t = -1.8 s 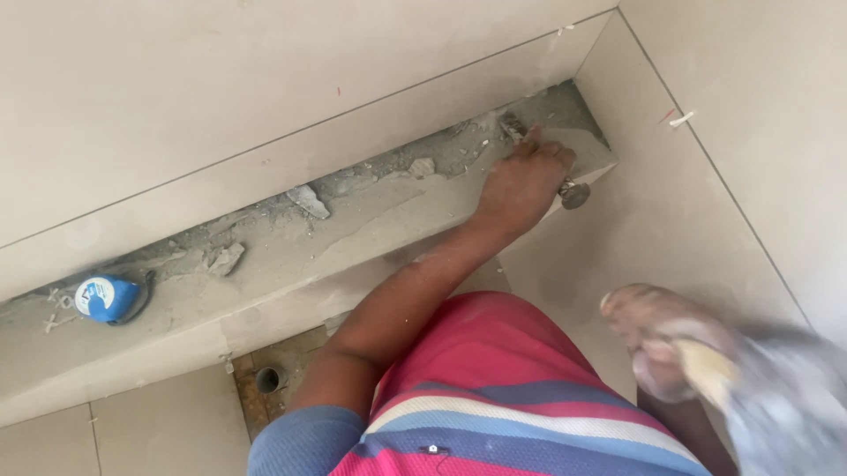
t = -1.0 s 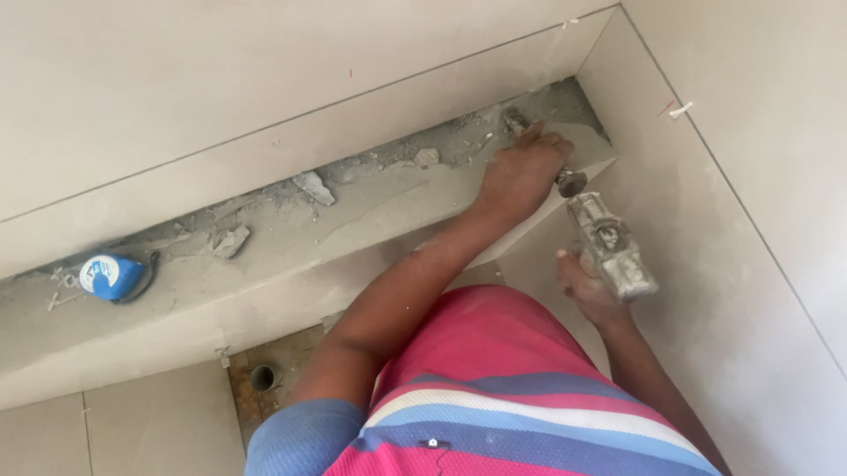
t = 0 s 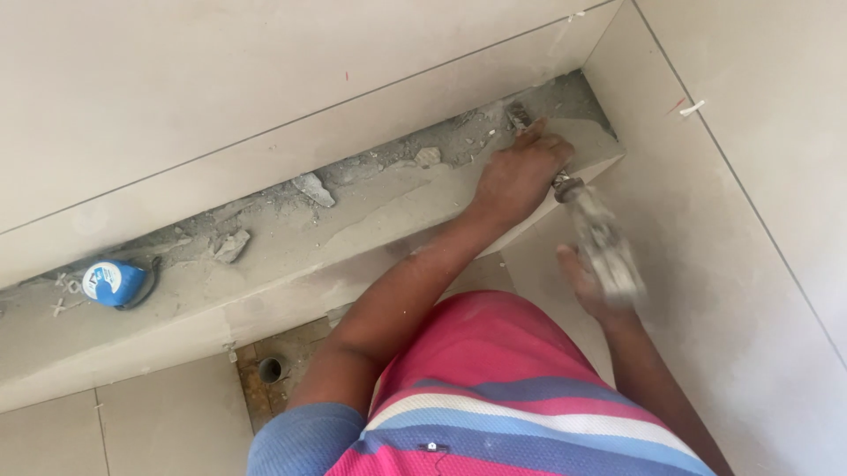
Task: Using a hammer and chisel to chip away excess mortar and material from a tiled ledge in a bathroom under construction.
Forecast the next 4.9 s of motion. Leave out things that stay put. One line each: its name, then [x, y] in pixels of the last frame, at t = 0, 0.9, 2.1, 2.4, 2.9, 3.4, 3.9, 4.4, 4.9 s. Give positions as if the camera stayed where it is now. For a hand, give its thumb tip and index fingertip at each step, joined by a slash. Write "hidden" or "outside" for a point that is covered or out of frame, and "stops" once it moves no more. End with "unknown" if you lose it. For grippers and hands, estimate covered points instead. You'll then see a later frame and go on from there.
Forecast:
club hammer with wooden handle: [606, 251] [688, 384] [620, 257] [624, 323] [647, 277] [528, 218] [332, 328] [202, 451] outside
steel chisel: [541, 152] [540, 154] [539, 152] [539, 153] [528, 189] [387, 374] [317, 455] outside outside
left hand: [551, 163]/[558, 158] [549, 167]/[555, 164] [543, 161]/[554, 157] [545, 163]/[556, 160] [529, 205]/[549, 193] [390, 376]/[386, 350] [307, 462]/[314, 448] outside outside
right hand: [571, 265]/[590, 255] [601, 308]/[603, 292] [567, 260]/[587, 244] [572, 270]/[576, 264] [576, 282]/[580, 292] [503, 257]/[524, 266] [339, 367]/[359, 366] outside outside

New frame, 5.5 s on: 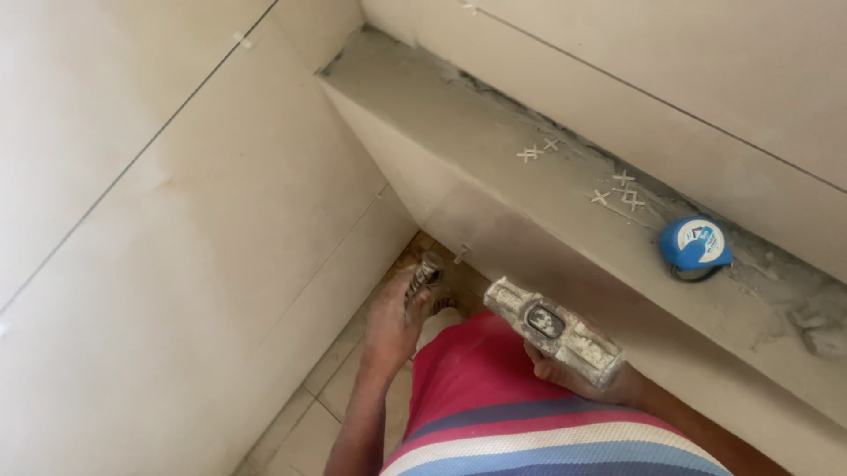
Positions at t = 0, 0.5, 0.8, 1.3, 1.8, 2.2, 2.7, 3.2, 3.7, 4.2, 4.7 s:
club hammer with wooden handle: [552, 331] [605, 309] [579, 299] [544, 299] [495, 260] [477, 255] [478, 155] [465, 141] [432, 111] [449, 270] [452, 251]
steel chisel: [418, 282] [398, 196] [342, 130] [394, 72] [412, 74] [424, 97] [421, 94] [418, 84] [419, 88] stops
left hand: [424, 293]/[420, 272] [415, 212]/[412, 190] [365, 119]/[368, 107] [404, 77]/[409, 59] [427, 92]/[429, 70] [433, 114]/[445, 85] [432, 108]/[444, 81] [427, 99]/[442, 74] [428, 101]/[442, 77] [428, 106]/[443, 75] [429, 109]/[444, 76]
right hand: [537, 369]/[548, 364] [557, 344]/[555, 340] [525, 330]/[525, 316] [490, 322]/[496, 316] [461, 293]/[465, 294] [408, 271]/[425, 230] [426, 201]/[433, 216] [429, 188]/[448, 219] [409, 163]/[418, 176] [402, 246]/[422, 205] [414, 256]/[422, 249]

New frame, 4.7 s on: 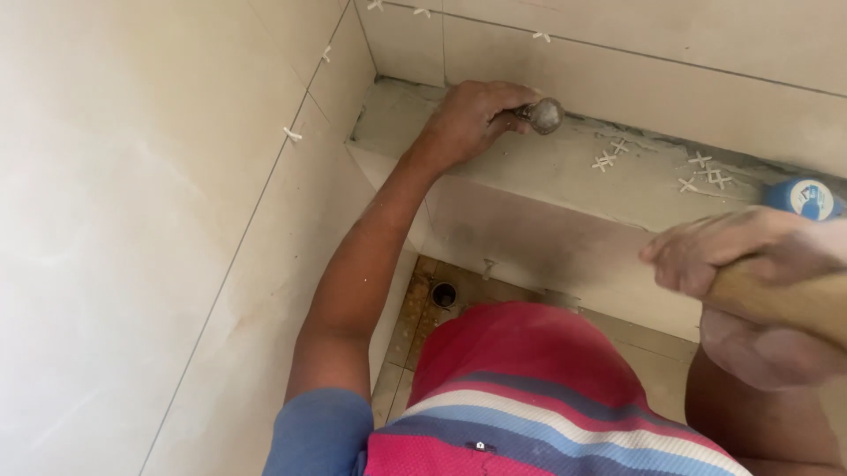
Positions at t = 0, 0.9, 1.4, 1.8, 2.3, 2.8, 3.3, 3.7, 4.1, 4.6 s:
club hammer with wooden handle: [794, 301] [615, 159] [640, 174] [801, 335] [784, 194] [630, 199] [683, 421] [692, 381] [689, 371] [683, 380]
steel chisel: [519, 114] [520, 119] [529, 118] [525, 120] [516, 121] [517, 133] [481, 207] [512, 234] [479, 252] [500, 292]
left hand: [530, 131]/[540, 95] [535, 133]/[548, 101] [535, 134]/[548, 100] [533, 136]/[544, 104] [525, 135]/[537, 104] [521, 142]/[533, 122] [496, 223]/[497, 215] [533, 249]/[531, 251] [513, 268]/[494, 252] [519, 282]/[525, 279]
right hand: [754, 317]/[696, 297] [611, 229]/[595, 236] [644, 256]/[595, 232] [794, 354]/[711, 314] [740, 287]/[657, 268] [612, 278]/[572, 265] [578, 382]/[592, 373] [591, 383]/[606, 374] [609, 348]/[624, 341] [617, 358]/[626, 348]

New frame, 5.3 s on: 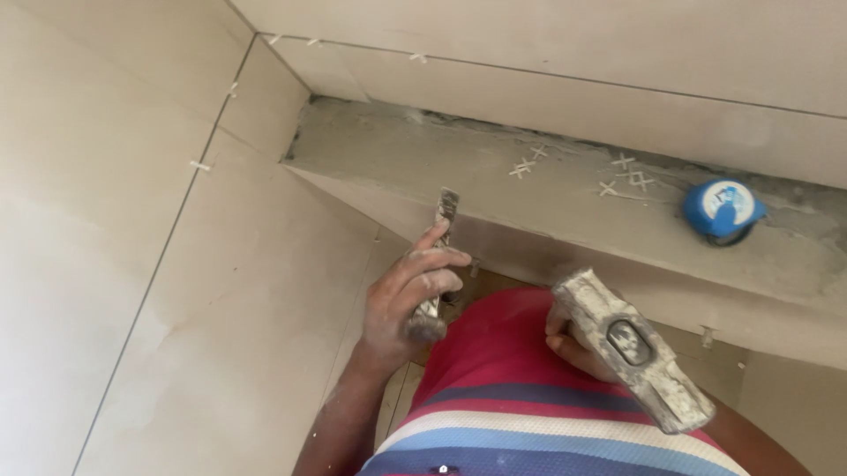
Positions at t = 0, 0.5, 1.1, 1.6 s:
club hammer with wooden handle: [630, 346] [676, 389] [751, 415] outside
steel chisel: [435, 264] [502, 272] [530, 256] [655, 356]
left hand: [466, 319]/[455, 287] [523, 325]/[512, 295] [575, 254]/[561, 247] [723, 398]/[673, 361]
right hand: [551, 339]/[558, 332] [591, 359]/[596, 352] [643, 391]/[644, 401] [834, 472]/outside

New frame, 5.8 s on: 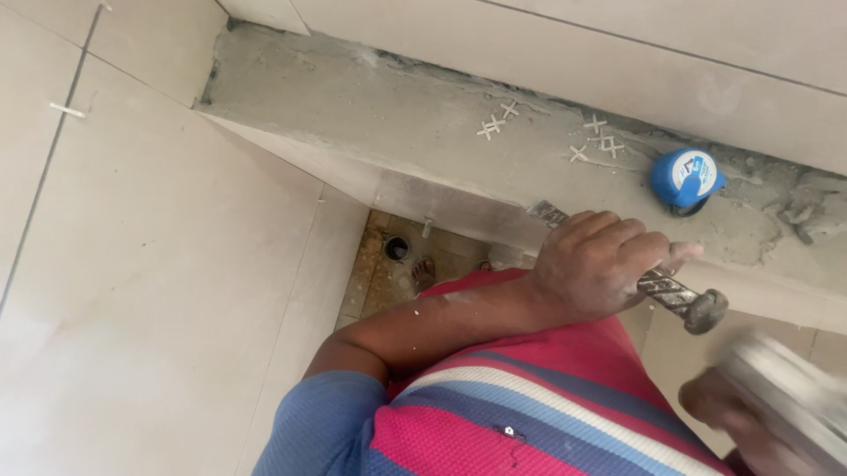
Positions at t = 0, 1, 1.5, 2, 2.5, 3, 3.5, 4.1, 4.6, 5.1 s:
club hammer with wooden handle: hidden [807, 426] [816, 428] [822, 430] [817, 444] [832, 454] [788, 428] [810, 443] hidden hidden
steel chisel: [627, 262] [621, 266] [618, 260] [632, 267] [592, 291] [613, 288] [612, 284] [601, 301] [601, 300] [607, 292]
left hand: [685, 273]/[661, 259] [684, 268]/[638, 265] [680, 268]/[642, 262] [693, 276]/[653, 269] [645, 301]/[645, 276] [670, 296]/[649, 282] [675, 288]/[634, 283] [654, 302]/[644, 286] [653, 312]/[657, 290] [667, 296]/[624, 294]

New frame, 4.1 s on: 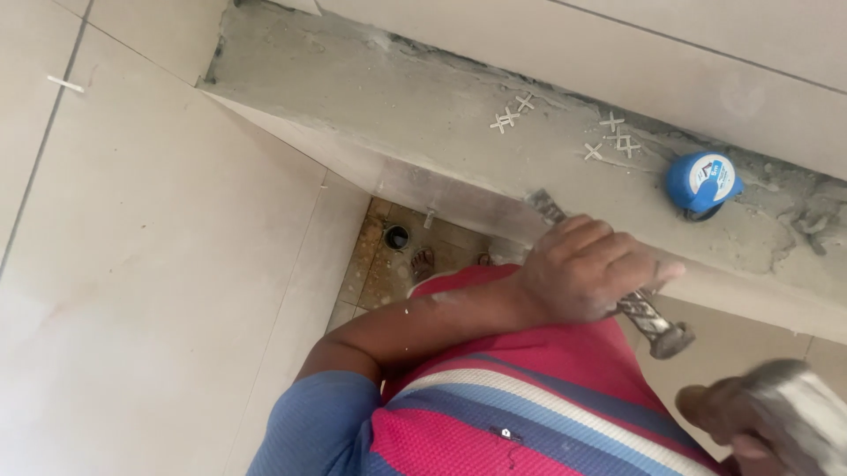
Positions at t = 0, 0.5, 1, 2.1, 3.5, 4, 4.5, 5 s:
club hammer with wooden handle: [801, 416] hidden hidden [633, 377] [689, 429] outside outside outside
steel chisel: [609, 274] [608, 274] [616, 265] [501, 247] [557, 313] [735, 395] outside outside
left hand: [663, 275]/[653, 259] [660, 286]/[667, 263] [676, 269]/[632, 267] [546, 238]/[515, 246] [603, 323]/[565, 316] [764, 438]/[753, 408] outside outside

